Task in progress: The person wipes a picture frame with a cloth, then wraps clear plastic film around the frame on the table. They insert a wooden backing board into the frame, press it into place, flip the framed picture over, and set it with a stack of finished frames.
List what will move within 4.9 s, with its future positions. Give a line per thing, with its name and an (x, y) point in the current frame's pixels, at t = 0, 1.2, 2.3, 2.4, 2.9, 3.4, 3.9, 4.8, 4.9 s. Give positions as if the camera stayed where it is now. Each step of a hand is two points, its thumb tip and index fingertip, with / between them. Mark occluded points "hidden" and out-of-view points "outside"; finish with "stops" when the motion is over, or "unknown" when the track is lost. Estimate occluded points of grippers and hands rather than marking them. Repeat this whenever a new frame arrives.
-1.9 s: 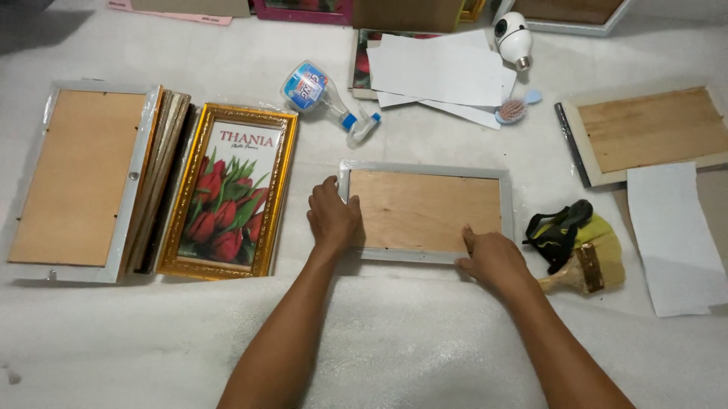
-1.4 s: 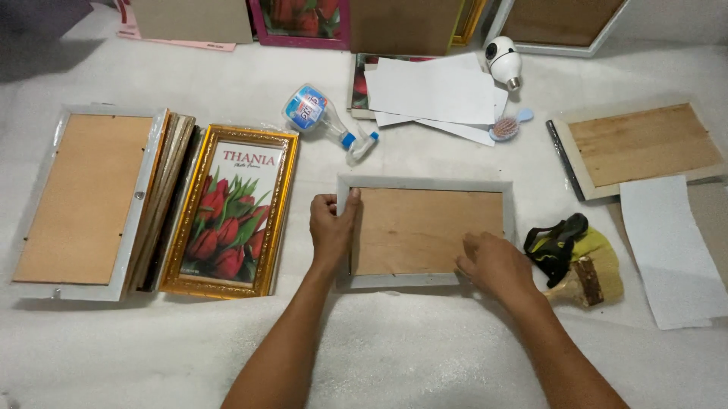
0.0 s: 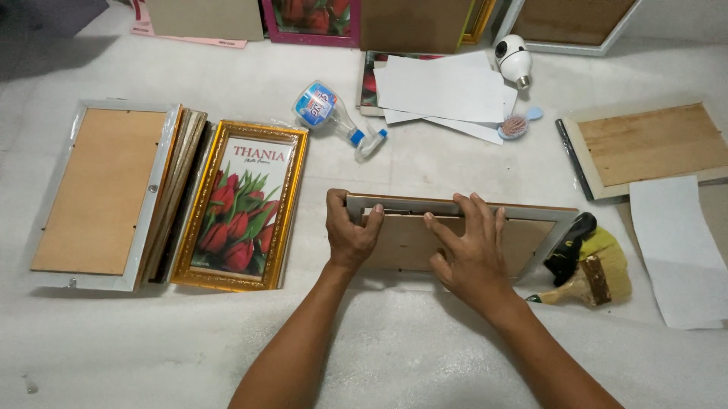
gold picture frame with grey back and wooden backing: (453, 241) (473, 250) (471, 244) (472, 237) (441, 216) (441, 220) (439, 222) (454, 203) (450, 201)
left hand: (379, 204)/(356, 200) (413, 220)/(417, 205) (402, 217)/(413, 199) (402, 214)/(413, 193) (368, 203)/(337, 183) (366, 218)/(351, 215) (368, 220)/(348, 215) (352, 194)/(338, 181) (345, 195)/(334, 180)
right hand: (441, 253)/(425, 219) (444, 262)/(432, 229) (447, 263)/(445, 250) (444, 263)/(438, 242) (511, 223)/(535, 192) (510, 237)/(528, 227) (509, 241)/(522, 229) (556, 200)/(559, 201) (548, 200)/(558, 199)

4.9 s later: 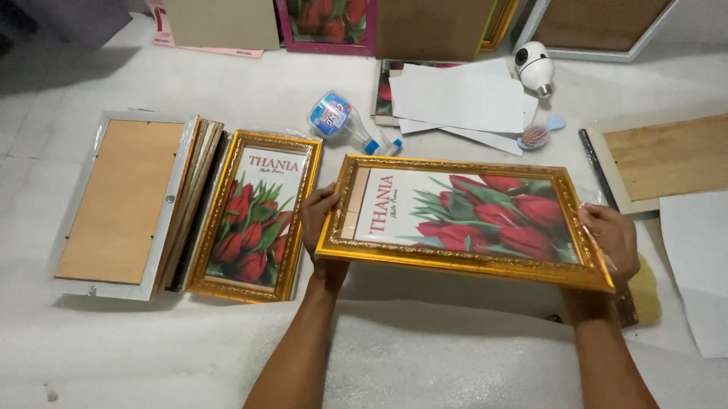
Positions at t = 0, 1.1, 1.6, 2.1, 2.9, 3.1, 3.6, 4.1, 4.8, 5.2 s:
gold picture frame with grey back and wooden backing: (462, 218) (451, 231) (445, 229) (443, 228) (444, 229) (442, 227) (443, 228) (442, 224) (447, 220) (347, 175)
left hand: (354, 211)/(344, 195) (378, 228)/(360, 218) (373, 231)/(357, 219) (372, 231)/(365, 224) (376, 231)/(365, 229) (384, 241)/(351, 228) (382, 241)/(350, 224) (387, 229)/(361, 229) (387, 223)/(376, 222) (297, 212)/(283, 211)
right hand: (565, 218)/(576, 218) (531, 254)/(548, 233) (522, 257)/(524, 242) (516, 256)/(524, 241) (515, 260)/(523, 244) (512, 260)/(538, 240) (507, 262)/(525, 239) (500, 255)/(522, 236) (526, 228)/(557, 232) (483, 246)/(502, 238)

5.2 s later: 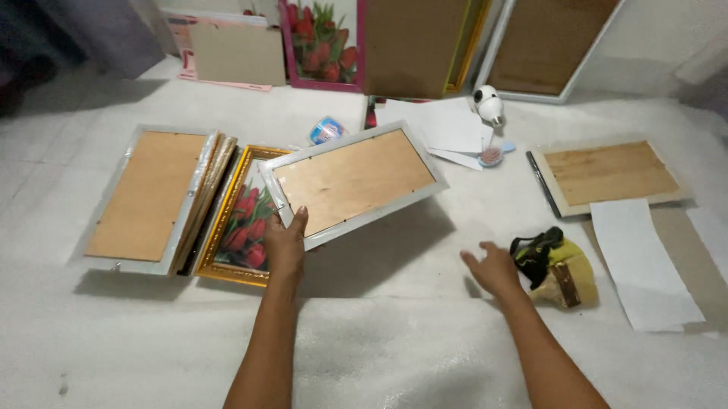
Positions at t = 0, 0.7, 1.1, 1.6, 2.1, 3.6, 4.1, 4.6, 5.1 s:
gold picture frame with grey back and wooden backing: (354, 182) (254, 193) (258, 193) (263, 193) (268, 199) (263, 209) stops
cream picture frame with wooden backing: (610, 173) (610, 173) (610, 173) (610, 173) (610, 173) (610, 173) (637, 172) (643, 168) (648, 168)
left hand: (311, 208)/(297, 210) (226, 238)/(207, 258) (233, 235)/(227, 250) (255, 242)/(264, 255) (273, 245)/(243, 261) (418, 289)/(384, 225) (422, 294)/(380, 233) stops
right hand: (468, 254)/(485, 250) (449, 289)/(468, 261) (450, 289)/(470, 260) (448, 287)/(468, 260) (447, 290)/(468, 261) (460, 278)/(473, 261) (587, 219)/(582, 220) (595, 212)/(587, 219) (594, 208)/(586, 220)

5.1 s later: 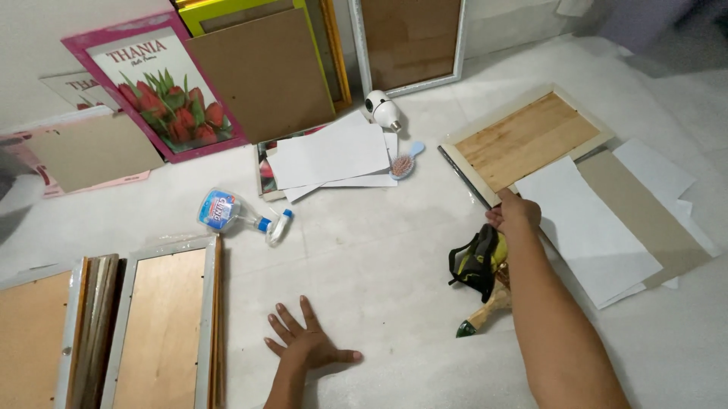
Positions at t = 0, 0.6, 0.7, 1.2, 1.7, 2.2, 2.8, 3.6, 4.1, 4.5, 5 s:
cream picture frame with wooden backing: (527, 142) (527, 141) (527, 140) (529, 138) (534, 130) (520, 121) (348, 197) (336, 285) (335, 300) (326, 304) (320, 305)
left hand: (361, 354)/(300, 304) (360, 355)/(301, 304) (360, 354)/(300, 305) (359, 355)/(299, 304) (360, 354)/(300, 302) (361, 351)/(302, 299) (266, 284)/(274, 277) (253, 324)/(252, 318) (265, 320)/(256, 359) (228, 301)/(248, 303) (238, 293)/(252, 312)
right hand: (502, 191)/(499, 204) (497, 192)/(496, 206) (499, 192)/(500, 204) (509, 189)/(504, 200) (527, 175)/(531, 178) (542, 148)/(540, 149) (471, 216)/(469, 227) (426, 257)/(429, 237) (420, 266)/(426, 237) (411, 250)/(411, 234) (397, 260)/(398, 246)

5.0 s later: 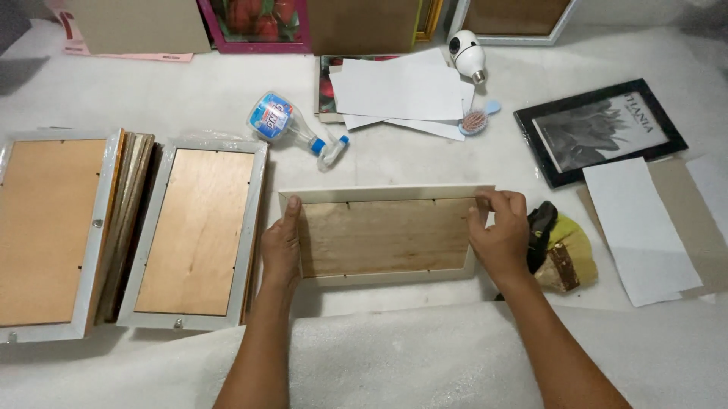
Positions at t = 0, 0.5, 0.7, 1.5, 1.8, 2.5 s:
left hand: (295, 204)/(301, 227) (291, 205)/(301, 227) (295, 202)/(302, 228) (316, 205)/(309, 217) (318, 207)/(310, 220) (293, 205)/(308, 221)
right hand: (473, 211)/(479, 196) (481, 217)/(480, 200) (479, 222)/(483, 204) (482, 223)/(489, 208) (478, 223)/(485, 205) (473, 219)/(494, 193)

